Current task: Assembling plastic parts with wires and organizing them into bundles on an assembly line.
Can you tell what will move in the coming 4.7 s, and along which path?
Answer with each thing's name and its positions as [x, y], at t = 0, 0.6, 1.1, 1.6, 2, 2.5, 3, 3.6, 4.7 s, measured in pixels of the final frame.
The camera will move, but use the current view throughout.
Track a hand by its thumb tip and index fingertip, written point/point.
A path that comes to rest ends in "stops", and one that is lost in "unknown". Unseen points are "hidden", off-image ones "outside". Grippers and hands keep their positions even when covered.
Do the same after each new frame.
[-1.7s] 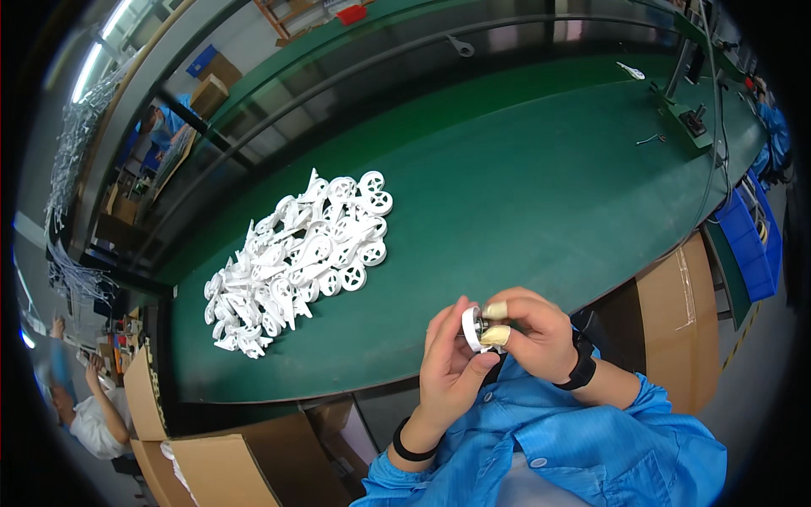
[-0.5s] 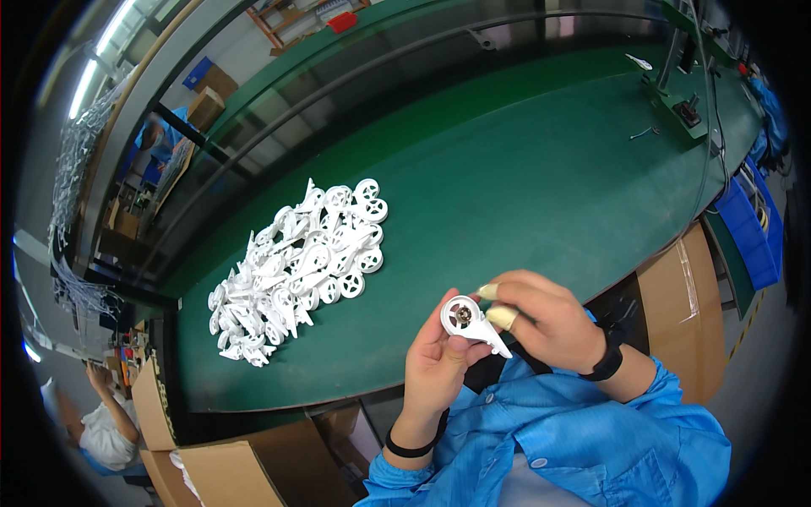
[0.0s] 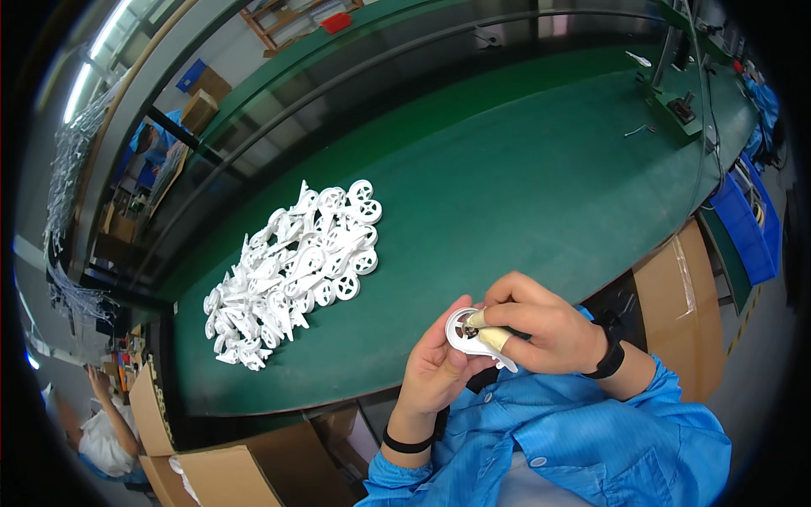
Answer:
white plastic housing with wire: [471, 333] [445, 250] [487, 144] hidden hidden hidden hidden hidden hidden
left hand: [456, 350]/[463, 299] [366, 375]/[384, 354] outside unknown
right hand: [498, 333]/[482, 319] [447, 247]/[445, 238] [518, 185]/[515, 174] [502, 168]/[501, 154] [547, 268]/[541, 250] [552, 254]/[548, 237] [557, 247]/[553, 231] [553, 247]/[548, 234] [572, 259]/[568, 249]

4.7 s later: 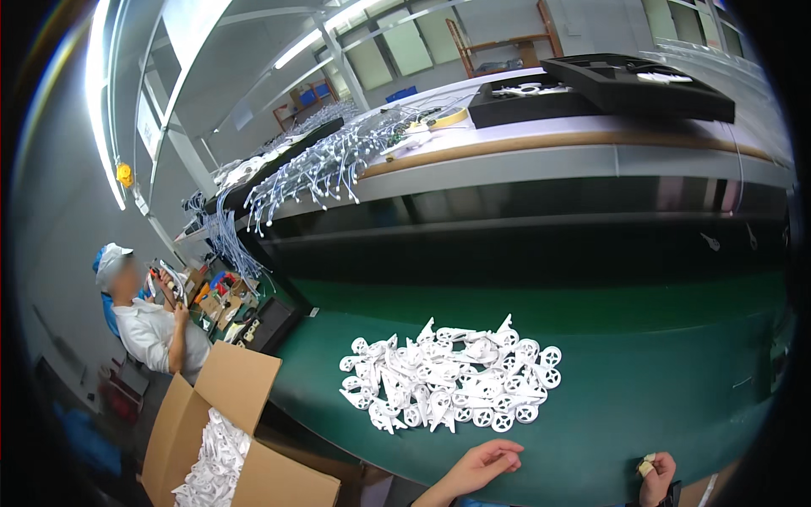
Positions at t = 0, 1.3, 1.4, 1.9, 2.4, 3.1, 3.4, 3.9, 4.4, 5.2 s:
long wired circuit board strip: hidden [416, 138] [416, 138] [435, 135] [414, 102] [384, 133] hidden hidden hidden hidden
wired circuit board strip: hidden hidden hidden hidden hidden [424, 144] [424, 150] [398, 90] [348, 98] hidden
left hand: [507, 455]/[517, 453] [194, 186]/[201, 206] [207, 197]/[214, 212] [226, 201]/[233, 216] [222, 200]/[228, 215] [252, 192]/[258, 197] [264, 183]/[269, 188] [264, 183]/[269, 187] [268, 184]/[273, 187] [272, 188]/[277, 190]
right hand: [644, 466]/[647, 458] [423, 120]/[415, 120] [425, 117]/[419, 116] [438, 123]/[446, 109] [434, 81]/[426, 79] [385, 104]/[395, 114] [425, 141]/[438, 137] [413, 71]/[414, 73] [364, 75]/[371, 80] [483, 119]/[480, 119]

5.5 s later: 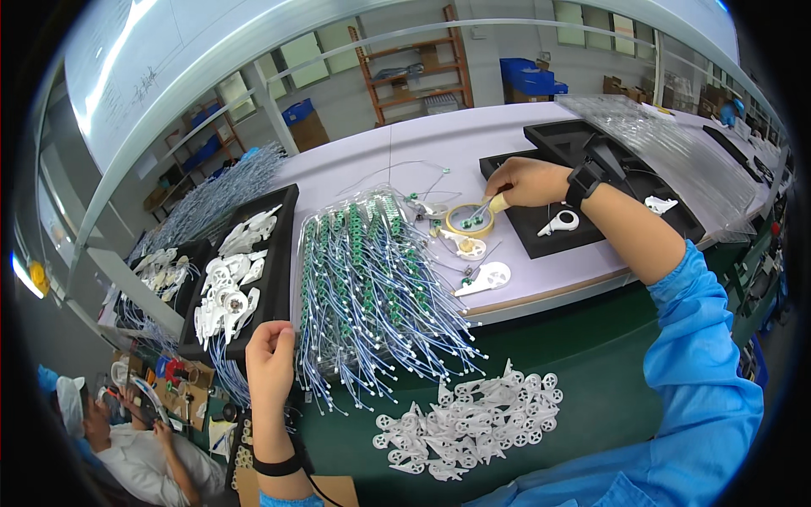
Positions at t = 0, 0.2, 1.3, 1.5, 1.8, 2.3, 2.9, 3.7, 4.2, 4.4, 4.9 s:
clear tray of wired circuit boards: [369, 281] [369, 281] [369, 281] [369, 281] [369, 281] [363, 281] [363, 268] [355, 252] [566, 283] [681, 319] [749, 381]
small wired circuit board piece: [474, 219] [443, 214] hidden hidden hidden hidden hidden hidden hidden [697, 246] [697, 246]
left hand: [287, 330]/[289, 329] [287, 329]/[288, 327] [293, 329]/[292, 325] [291, 326]/[289, 321] [294, 315]/[291, 317] [289, 291]/[295, 301] [281, 267]/[299, 267] [278, 269]/[289, 250] [493, 325]/[458, 265] [656, 363]/[619, 300] [726, 403]/[720, 362]
right hand: [503, 201]/[492, 202] [486, 205]/[478, 201] [498, 247]/[480, 246] [497, 235]/[480, 233] [436, 234]/[443, 240] [406, 244]/[418, 246] [396, 219]/[403, 218] [388, 179]/[383, 174] [645, 174]/[622, 167] [745, 248]/[725, 233] unknown

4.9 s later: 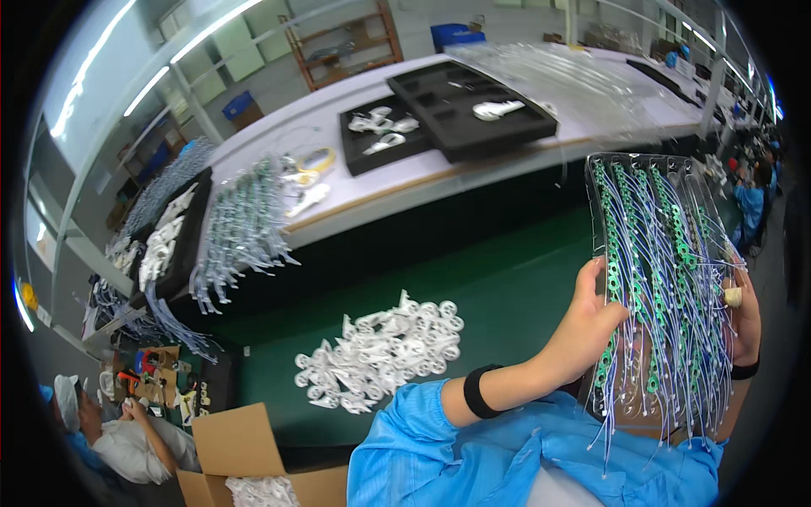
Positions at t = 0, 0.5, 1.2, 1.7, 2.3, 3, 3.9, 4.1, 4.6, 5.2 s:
clear tray of wired circuit boards: [659, 281] [637, 306] [502, 352] [500, 346] stops
small wired circuit board piece: [686, 253] [686, 253] [686, 253] [686, 253] [510, 340] [589, 325] [550, 353] [546, 371] [548, 376] [546, 351]
left hand: [623, 311]/[606, 259] [601, 344]/[591, 309] [468, 381]/[453, 366] [591, 477]/[588, 464] [510, 399]/[519, 390] [495, 385]/[498, 379] [510, 387]/[505, 373] [532, 378]/[528, 365] [526, 379]/[523, 374] [529, 381]/[524, 366]
right hand: [731, 280]/[718, 246] [678, 333]/[682, 302] [539, 339]/[541, 323] [554, 327]/[552, 317] [515, 340]/[509, 333] [579, 310]/[577, 304] [552, 343]/[548, 336] [543, 364]/[538, 356] [541, 373]/[539, 365] [550, 346]/[546, 338]

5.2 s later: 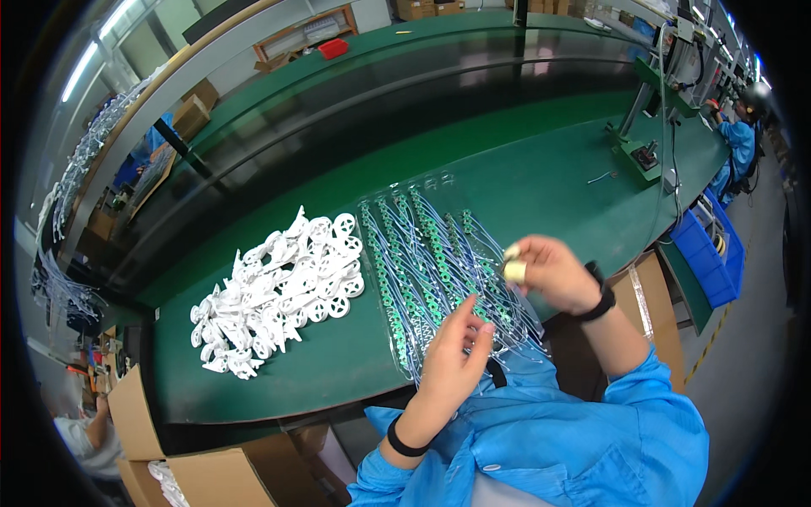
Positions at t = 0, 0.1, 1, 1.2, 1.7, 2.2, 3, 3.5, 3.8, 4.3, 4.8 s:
long wired circuit board strip: hidden hidden hidden hidden hidden hidden hidden hidden hidden [471, 257] [500, 216]
small wired circuit board piece: [504, 267] [537, 215] [531, 202] stops
short wired circuit board strip: [468, 222] [468, 222] [471, 208] [468, 318] [445, 346] [438, 349] [441, 346] [467, 332] [532, 208] [525, 217] [525, 217]
left hand: [483, 328]/[473, 301] [443, 331]/[431, 307] [350, 356]/[351, 348] [402, 357]/[381, 327] [442, 362]/[438, 345] [436, 360]/[431, 346] [438, 356]/[432, 346] [440, 366]/[437, 347] [346, 352]/[348, 345] [343, 356]/[345, 351] [341, 357]/[344, 352]
right hand: [515, 267]/[509, 256] [534, 214]/[534, 207] [494, 220]/[495, 223] [466, 311]/[462, 308] [454, 355]/[445, 333] [452, 342]/[448, 329] [452, 344]/[446, 335] [473, 333]/[463, 330] [532, 211]/[534, 206] [460, 253]/[464, 234] [512, 217]/[509, 210]

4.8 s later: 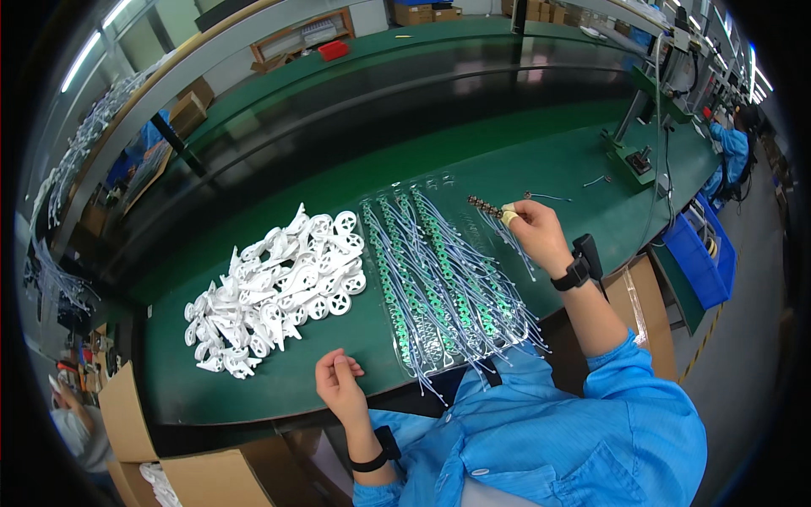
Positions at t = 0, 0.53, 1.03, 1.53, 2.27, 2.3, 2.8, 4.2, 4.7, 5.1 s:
long wired circuit board strip: [497, 215] [437, 347] [435, 348] [444, 349] [441, 347] [441, 348] [444, 348] [492, 342] [544, 218] [528, 212]
left hand: [339, 356]/[342, 352] [428, 355]/[401, 330] [449, 352]/[405, 333] [440, 351]/[422, 332] [444, 351]/[428, 333] [445, 351]/[429, 334] [434, 353]/[433, 338] [472, 360]/[464, 341] [327, 350]/[328, 344] [320, 356]/[320, 350]
right hand: [508, 216]/[505, 209] [471, 350]/[457, 336] [465, 350]/[460, 339] [461, 358]/[457, 350] [464, 356]/[457, 349] [463, 355]/[456, 348] [455, 355]/[444, 343] [484, 350]/[473, 348] [536, 215]/[538, 214] [531, 198]/[529, 183]

